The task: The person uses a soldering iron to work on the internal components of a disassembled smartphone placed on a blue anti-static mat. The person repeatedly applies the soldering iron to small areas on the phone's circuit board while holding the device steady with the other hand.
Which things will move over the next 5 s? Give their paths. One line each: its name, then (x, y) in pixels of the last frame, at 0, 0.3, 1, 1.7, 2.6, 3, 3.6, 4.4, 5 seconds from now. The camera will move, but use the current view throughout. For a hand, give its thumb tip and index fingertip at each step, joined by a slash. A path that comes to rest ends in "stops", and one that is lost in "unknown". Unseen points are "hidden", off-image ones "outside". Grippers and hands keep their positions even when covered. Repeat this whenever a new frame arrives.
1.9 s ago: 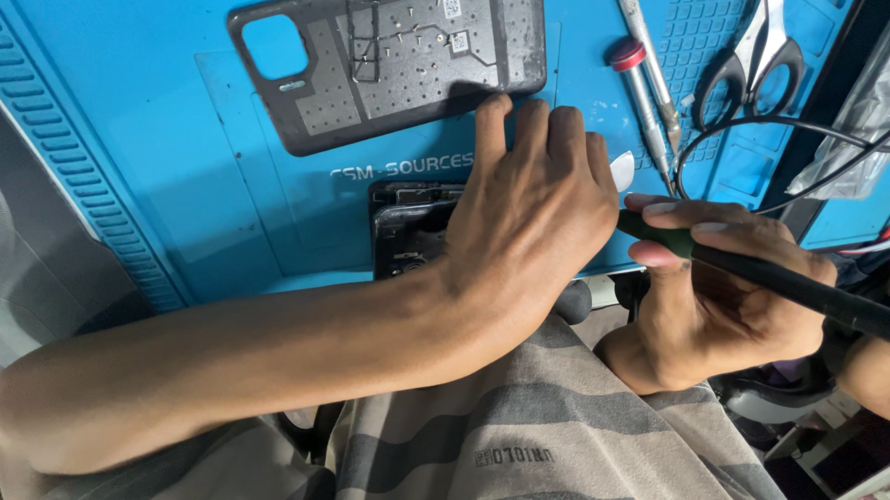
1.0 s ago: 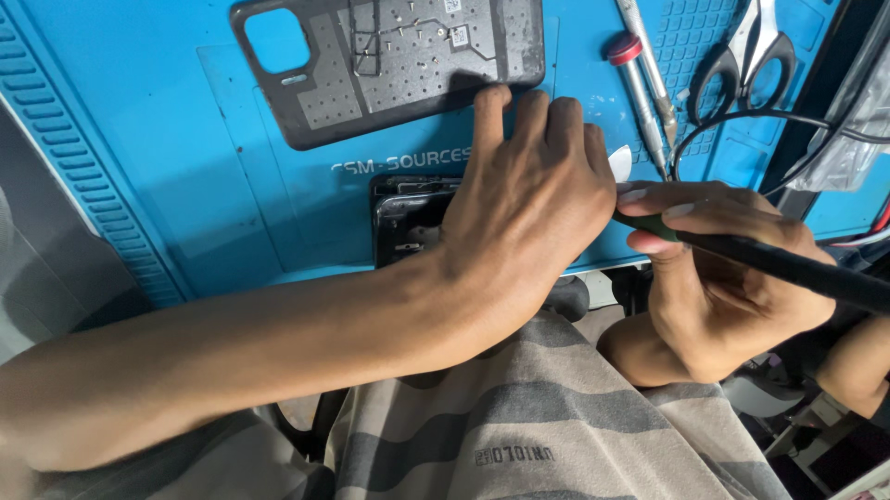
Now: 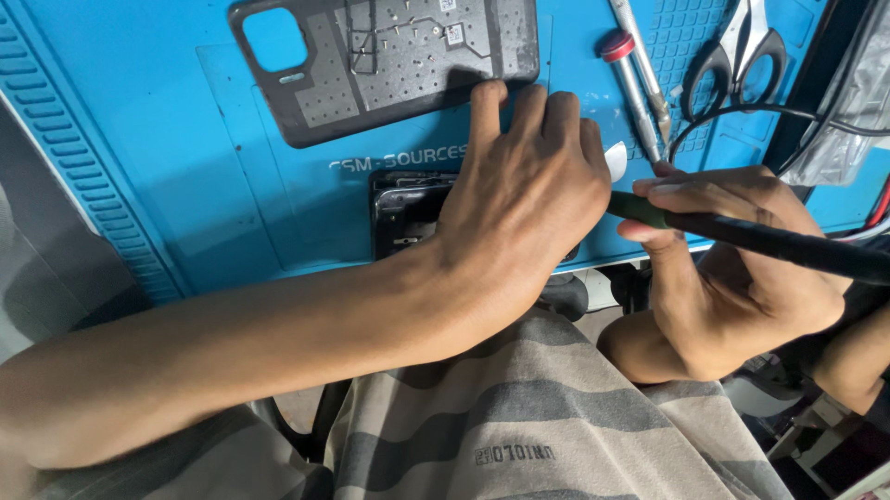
soldering iron with green grip and black handle: (681, 221) (683, 201) (704, 169) (739, 220) (724, 249) (717, 246) (722, 243) (721, 236) (720, 235)
left hand: (545, 175)/(551, 154) (550, 181)/(553, 157) (543, 184)/(553, 151) (575, 172)/(562, 157) (553, 173)/(558, 148) (554, 168)/(549, 163) (563, 162)/(554, 155) (543, 172)/(543, 147) (559, 170)/(548, 151)
right hand: (634, 203)/(674, 184) (624, 194)/(675, 167) (643, 172)/(701, 149) (676, 196)/(735, 201) (669, 226)/(706, 221) (659, 227)/(695, 218) (663, 224)/(702, 214) (663, 212)/(700, 202) (657, 209)/(698, 203)

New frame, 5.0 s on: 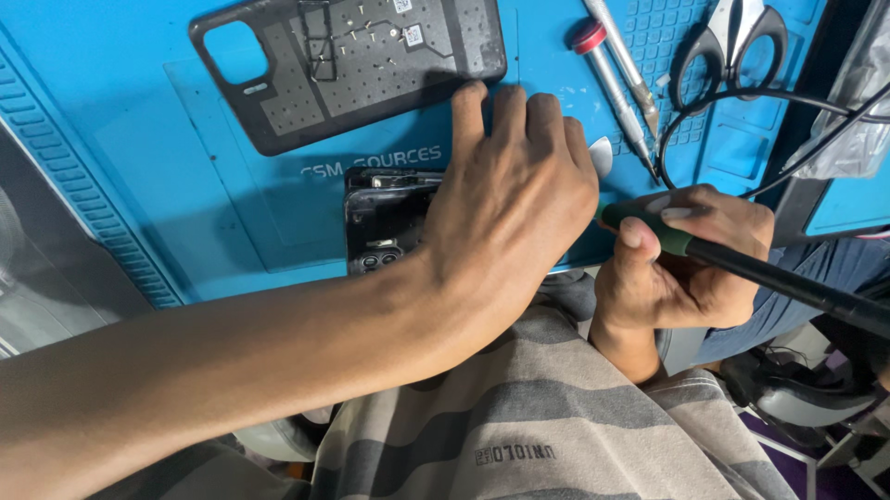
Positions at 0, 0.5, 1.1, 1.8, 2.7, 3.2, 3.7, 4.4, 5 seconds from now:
left hand: (536, 177)/(524, 158) (533, 175)/(527, 165) (533, 178)/(530, 168) (544, 174)/(534, 166) (543, 181)/(542, 161) (539, 180)/(536, 161) (544, 173)/(533, 161) (565, 164)/(537, 167) (538, 179)/(535, 163)

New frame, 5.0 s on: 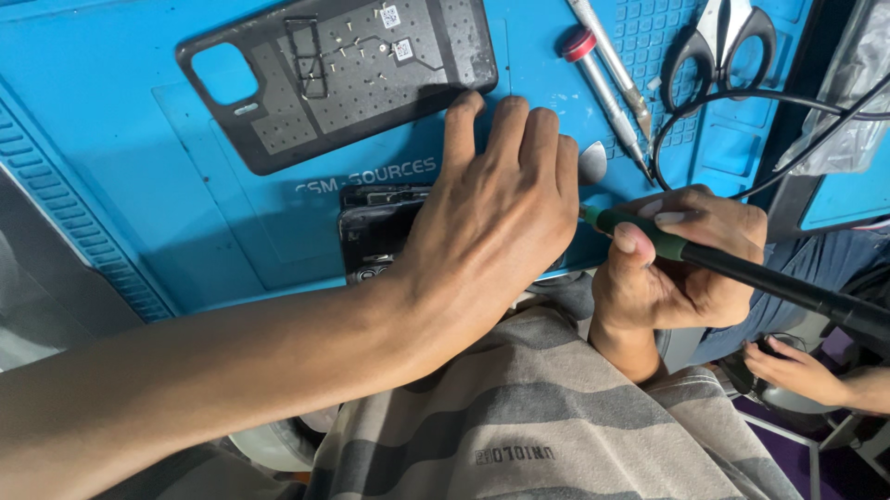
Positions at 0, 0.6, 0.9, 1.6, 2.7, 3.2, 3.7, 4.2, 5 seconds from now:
soldering iron with green grip and black handle: (693, 253) (689, 254) (693, 260) (686, 255) (666, 191) (672, 98) (716, 90) (879, 230) (824, 258)
opened black smartphone: (405, 233) (405, 236) (408, 242) (411, 210) (485, 218) (500, 209) (519, 196) (546, 179) (423, 168)
left hand: (528, 188)/(523, 172) (531, 196)/(534, 170) (551, 236)/(545, 179) (558, 240)/(553, 174) (542, 216)/(531, 128) (537, 75)/(515, 52) (549, 39)/(512, 33) (636, 167)/(681, 31) (624, 199)/(657, 106)
right hand: (620, 232)/(673, 214) (613, 233)/(666, 222) (622, 231)/(669, 227) (626, 231)/(670, 233) (607, 188)/(649, 183) (590, 88)/(621, 88) (620, 62)/(659, 61) (803, 209)/(884, 217) (750, 219)/(808, 211)

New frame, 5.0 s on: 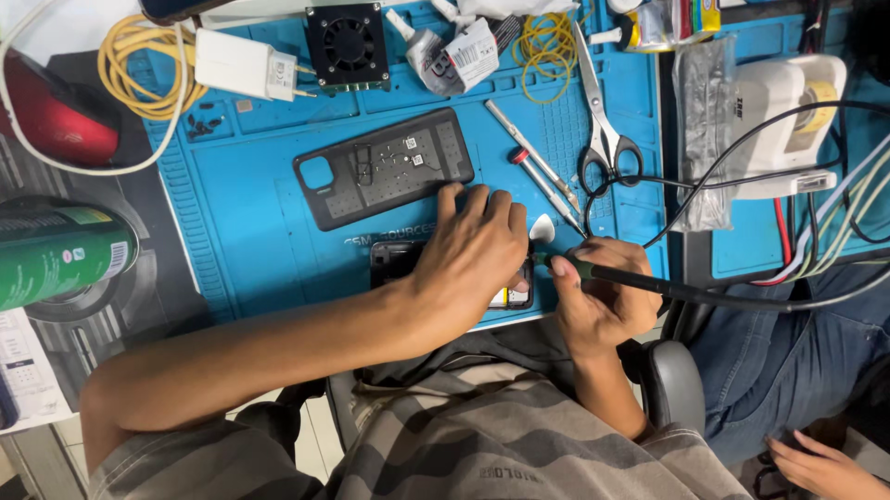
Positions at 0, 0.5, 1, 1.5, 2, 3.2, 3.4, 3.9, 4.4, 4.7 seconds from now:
soldering iron with green grip and black handle: (599, 272) (580, 292) (570, 295) (571, 296) (570, 295) (577, 301) (615, 315) (586, 308) stops
opened black smartphone: (414, 264) (421, 292) (421, 311) stops
left hand: (520, 281)/(507, 228) (512, 303)/(500, 257) (509, 316)/(498, 275) (505, 318)/(498, 278) (509, 315)/(499, 282) (497, 313)/(500, 283) (496, 311)/(502, 283) (503, 317)/(506, 283) (509, 321)/(504, 284) (503, 315)/(504, 285)
right hand: (551, 256)/(582, 254) (539, 279)/(567, 277) (531, 286)/(558, 283) (532, 289)/(557, 286) (530, 288)/(555, 286) (546, 293)/(570, 293) (578, 302)/(599, 304) (557, 295)/(573, 296) stops

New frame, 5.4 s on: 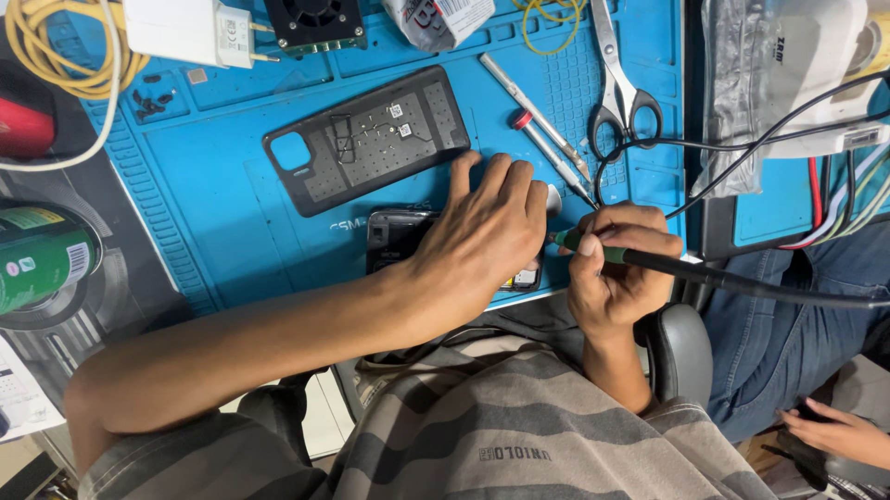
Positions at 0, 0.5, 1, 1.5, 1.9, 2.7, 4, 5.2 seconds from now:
soldering iron with green grip and black handle: (631, 257) (627, 259) (652, 274) (636, 268) (636, 268) (628, 257) stops
left hand: (501, 241)/(527, 209) (492, 241)/(523, 212) (513, 241)/(527, 212) (516, 242)/(526, 210) (511, 240)/(526, 210) (503, 241)/(526, 207) (493, 238)/(526, 208) (515, 225)/(521, 199)
right hand: (585, 235)/(612, 236) (580, 237)/(610, 237) (605, 256)/(632, 249) (594, 246)/(620, 246) (594, 246)/(620, 246) (578, 232)/(603, 234) stops

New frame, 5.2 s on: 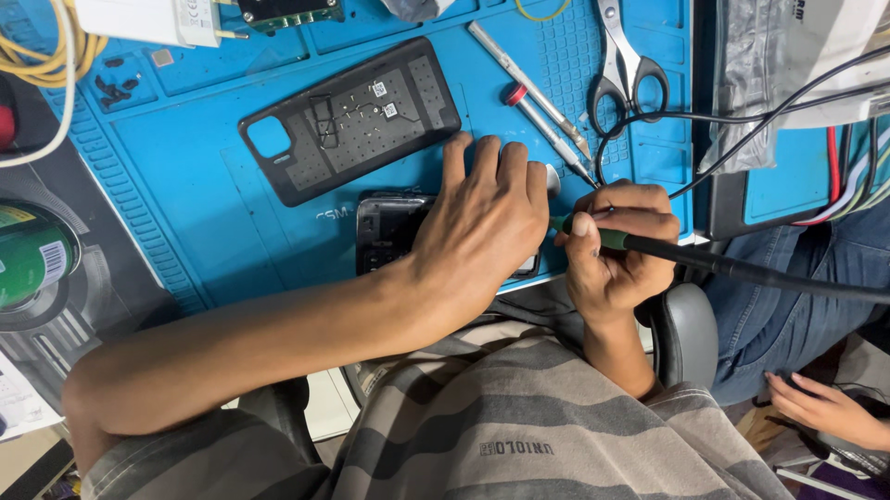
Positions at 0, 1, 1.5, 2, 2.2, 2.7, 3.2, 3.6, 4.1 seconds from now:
soldering iron with green grip and black handle: (633, 242) (633, 246) (719, 248) (698, 165) (693, 160) (637, 171) (628, 172) (651, 172) (680, 172)
opened black smartphone: (409, 232) (408, 232) (415, 225) (428, 232) (426, 231) (436, 225) (450, 231) (449, 232) (444, 226)
left hand: (511, 213)/(517, 184) (508, 216)/(518, 187) (509, 230)/(522, 193) (515, 303)/(524, 152) (517, 294)/(533, 162) (532, 278)/(514, 231) (510, 282)/(507, 245) (522, 301)/(506, 269) (509, 293)/(509, 275)
right hand: (580, 215)/(604, 217) (577, 216)/(605, 219) (677, 224)/(683, 223) (650, 184)/(685, 141) (646, 184)/(706, 119) (599, 195)/(685, 118) (591, 198)/(669, 115) (618, 197)/(709, 116) (632, 198)/(729, 114)

